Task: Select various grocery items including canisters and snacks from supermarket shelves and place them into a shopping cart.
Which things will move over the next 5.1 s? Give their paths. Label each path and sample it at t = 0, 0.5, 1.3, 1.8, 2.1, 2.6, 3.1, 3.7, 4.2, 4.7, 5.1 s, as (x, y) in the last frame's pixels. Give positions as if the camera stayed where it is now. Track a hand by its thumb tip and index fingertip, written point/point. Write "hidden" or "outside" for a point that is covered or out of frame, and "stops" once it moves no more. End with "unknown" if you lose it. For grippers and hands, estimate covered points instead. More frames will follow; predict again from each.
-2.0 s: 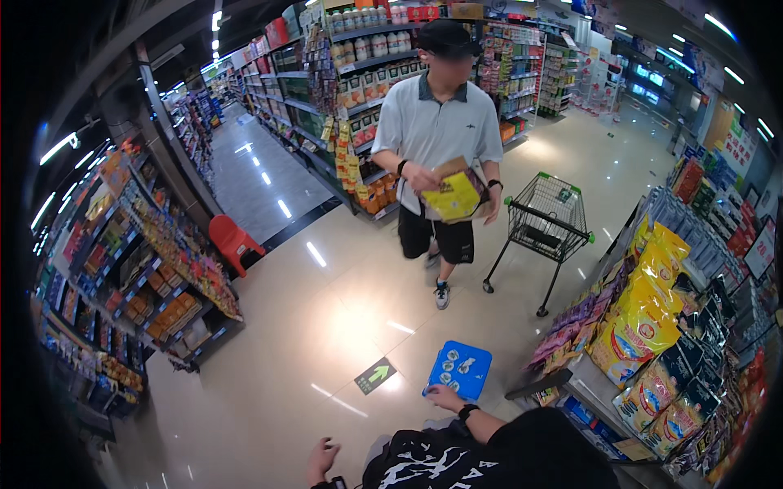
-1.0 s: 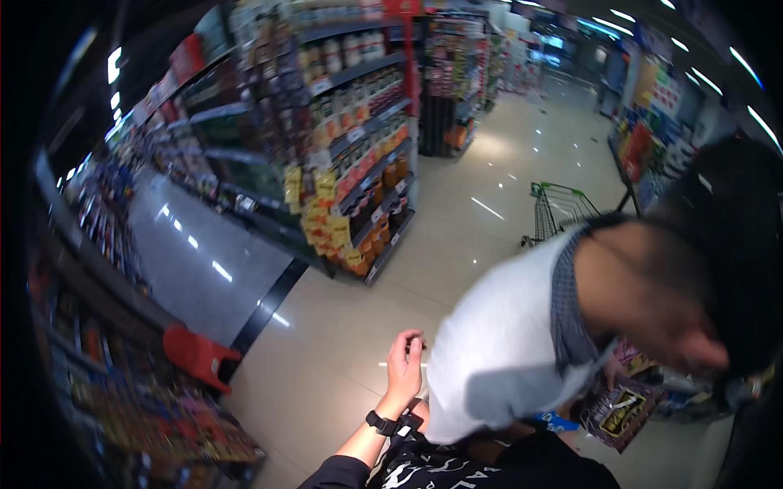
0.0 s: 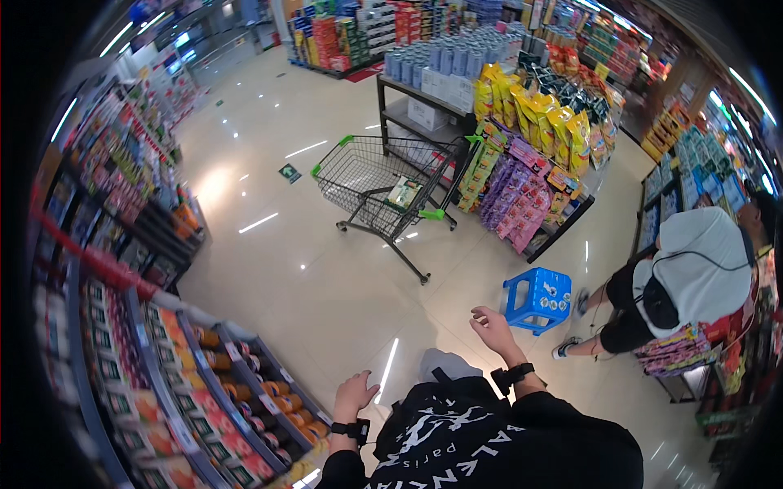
black wire shopping cart with green corners: (385, 186) (397, 181) (413, 180) (395, 189) stops
green and cream soy milk powder bag: (405, 193) (405, 193) (405, 193) (400, 195) (391, 166) (448, 177) (464, 222) (439, 175) (448, 185) (447, 193) (445, 192)
green and cream soy milk powder bag: hidden hidden hidden hidden (402, 195) (402, 195) (402, 195) (402, 195) (395, 206) (403, 210) (386, 187)
left hand: (379, 386)/(368, 371) (402, 250)/(404, 241) (399, 235)/(396, 238) (389, 216)/(391, 216) (383, 175)/(380, 179) (412, 221)/(419, 213) (443, 237)/(453, 232) (395, 184)/(392, 190) (391, 214)/(383, 209) (396, 213)/(390, 217) (375, 188)/(375, 194)
right hand: (471, 321)/(474, 311) (434, 213)/(446, 212) (439, 229)/(450, 228) (426, 240)/(438, 239) (429, 238)/(442, 235) (438, 199)/(453, 199) (458, 234)/(477, 235) (442, 200)/(452, 203) (449, 210)/(456, 211) (442, 223)/(448, 223) (439, 222)/(447, 224)

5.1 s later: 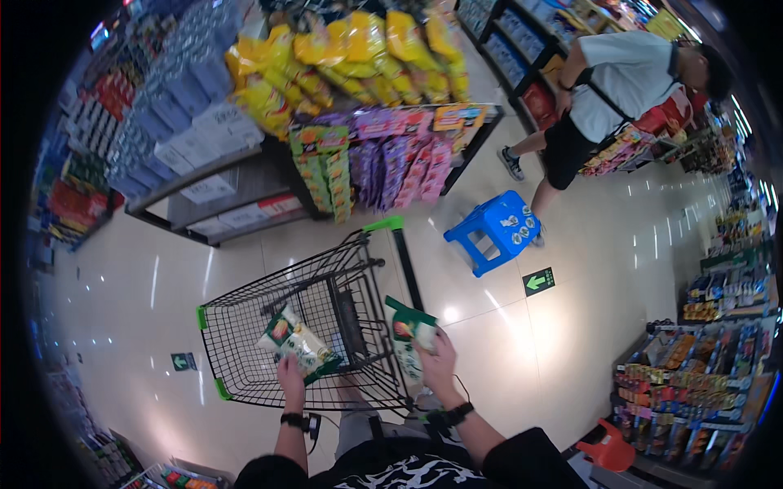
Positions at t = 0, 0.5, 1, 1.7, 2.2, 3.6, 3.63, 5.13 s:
green and cream soy milk powder bag: (412, 342) (505, 388) (634, 317) (656, 203) (658, 158) (526, 1) outside outside
green and cream soy milk powder bag: (297, 344) (422, 394) (560, 284) (615, 183) (621, 140) (512, 7) (511, 6) outside
left hand: (291, 355)/(296, 356) (419, 439)/(423, 396) (562, 308)/(557, 289) (618, 186)/(599, 173) (611, 128)/(613, 133) (506, 0)/(498, 4) outside/(498, 2) outside
right hand: (416, 342)/(422, 331) (531, 385)/(520, 383) (652, 319)/(646, 311) (665, 208)/(662, 205) (666, 158)/(662, 156) outside outside outside

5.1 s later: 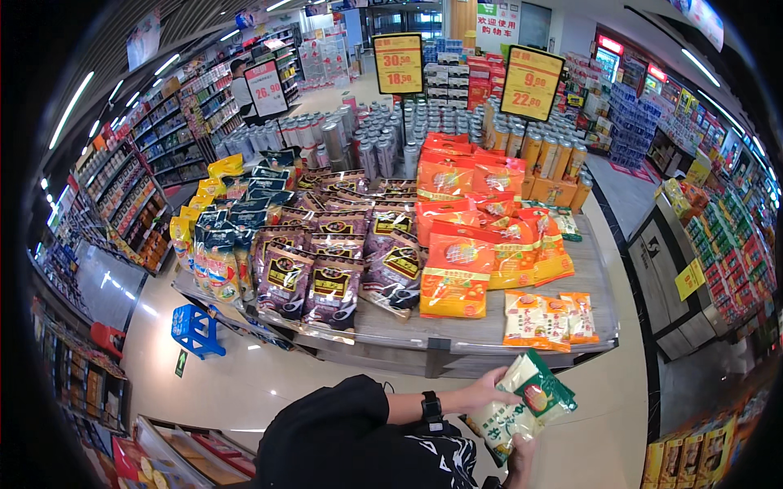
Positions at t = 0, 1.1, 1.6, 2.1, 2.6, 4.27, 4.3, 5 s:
green and cream soy milk powder bag: (511, 422) (603, 260) (589, 241) (589, 241) hidden hidden hidden hidden
green and cream soy milk powder bag: (526, 401) (601, 247) (585, 235) (585, 235) hidden hidden hidden hidden
left hand: (520, 401)/(523, 372) (602, 247)/(590, 244) (568, 392)/(559, 382) (516, 467)/(501, 466) outside (266, 478)/(268, 479) (262, 477)/(264, 477) (190, 440)/(193, 442)
right hand: (514, 436)/(525, 416) (642, 371)/(641, 371) (603, 403)/(597, 400) (571, 403)/(567, 406) (496, 432)/(495, 434) (250, 387)/(253, 388) (245, 386)/(248, 388) (168, 367)/(169, 371)

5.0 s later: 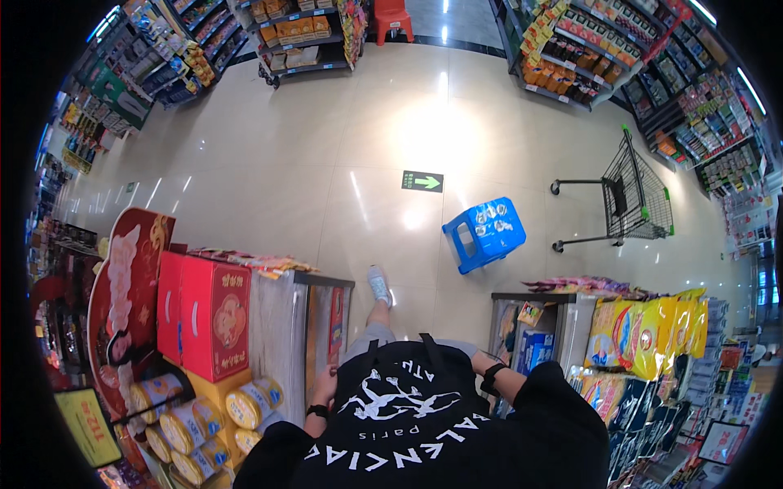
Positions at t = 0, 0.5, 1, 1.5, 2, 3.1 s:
left hand: (337, 371)/(337, 367) (351, 223)/(350, 214) (378, 163)/(377, 159) (405, 112)/(403, 113) (440, 72)/(440, 73) (459, 79)/(463, 81)
right hand: (443, 364)/(434, 352) (463, 300)/(461, 289) (470, 219)/(467, 212) (470, 190)/(475, 198) (493, 130)/(493, 134) (484, 122)/(477, 129)

